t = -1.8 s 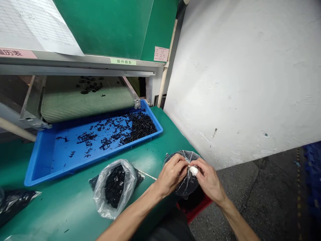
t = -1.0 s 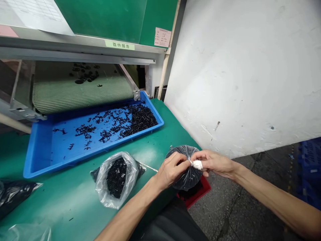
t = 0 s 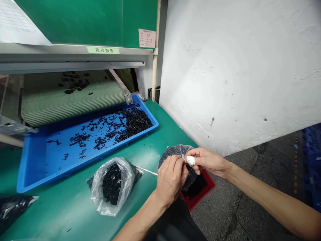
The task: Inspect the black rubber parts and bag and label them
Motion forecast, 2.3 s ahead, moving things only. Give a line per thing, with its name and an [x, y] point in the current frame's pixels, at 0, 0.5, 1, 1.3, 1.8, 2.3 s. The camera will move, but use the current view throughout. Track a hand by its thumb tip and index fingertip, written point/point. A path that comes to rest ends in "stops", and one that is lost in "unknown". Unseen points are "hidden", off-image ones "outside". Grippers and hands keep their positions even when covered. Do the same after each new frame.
large knotted clear bag of black rubber parts: [180, 163] [181, 162] [185, 164] [184, 166] stops
right hand: [184, 159]/[188, 164] [194, 163]/[192, 163] [197, 160]/[197, 162] [195, 162]/[192, 158] [196, 161]/[189, 165] [195, 160]/[193, 168]

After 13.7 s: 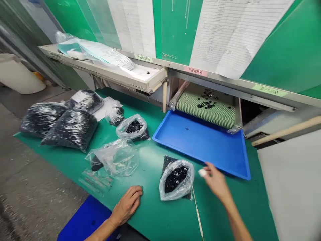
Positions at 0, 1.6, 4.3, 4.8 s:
strip of printed labels on light blue backing: [98, 52] [98, 52] [97, 90] [114, 141]
left hand: [138, 197]/[143, 195] [131, 195]/[135, 192] [35, 92]/[58, 92] unknown
right hand: [204, 171]/[205, 162] [162, 187]/[163, 181] unknown

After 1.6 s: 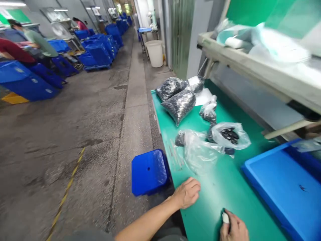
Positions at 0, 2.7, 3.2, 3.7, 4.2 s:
strip of printed labels on light blue backing: [261, 42] [228, 81] [198, 129] [202, 136] [196, 140]
left hand: [196, 191]/[200, 193] [202, 69]/[209, 73] unknown

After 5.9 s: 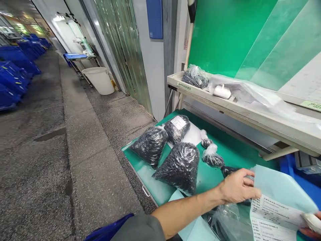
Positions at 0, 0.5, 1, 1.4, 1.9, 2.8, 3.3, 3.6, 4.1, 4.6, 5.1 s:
strip of printed labels on light blue backing: [276, 214] [289, 225] [278, 224] [297, 233] [295, 214] [295, 232] outside outside [279, 238] [269, 234] [287, 238]
single white printed label: [276, 214] [302, 220] [291, 223] [311, 228] [302, 217] hidden hidden hidden [293, 219] [286, 216] [296, 210]
left hand: [271, 203]/[259, 178] [308, 195]/[314, 168] [291, 208]/[267, 168] [312, 206]/[298, 179] [298, 195]/[300, 170] outside outside outside outside outside outside

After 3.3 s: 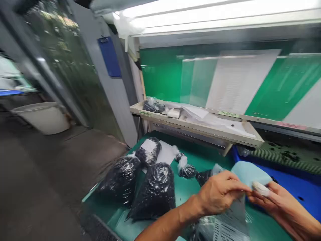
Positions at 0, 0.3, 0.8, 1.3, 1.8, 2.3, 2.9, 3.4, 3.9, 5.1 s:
strip of printed labels on light blue backing: [236, 211] [229, 182] [217, 214] [216, 216] [224, 211] [216, 208] [200, 189] stops
single white printed label: hidden hidden [225, 195] [225, 194] [227, 187] [192, 153] [146, 176] [143, 186] [152, 211] [133, 240]
left hand: [242, 193]/[251, 190] [236, 192]/[242, 185] [239, 185]/[243, 187] [241, 183]/[241, 187] [233, 172]/[233, 176] [181, 145]/[179, 146] [149, 165]/[150, 167] [149, 176]/[153, 161] [125, 236]/[130, 235] [124, 239]/[126, 239]

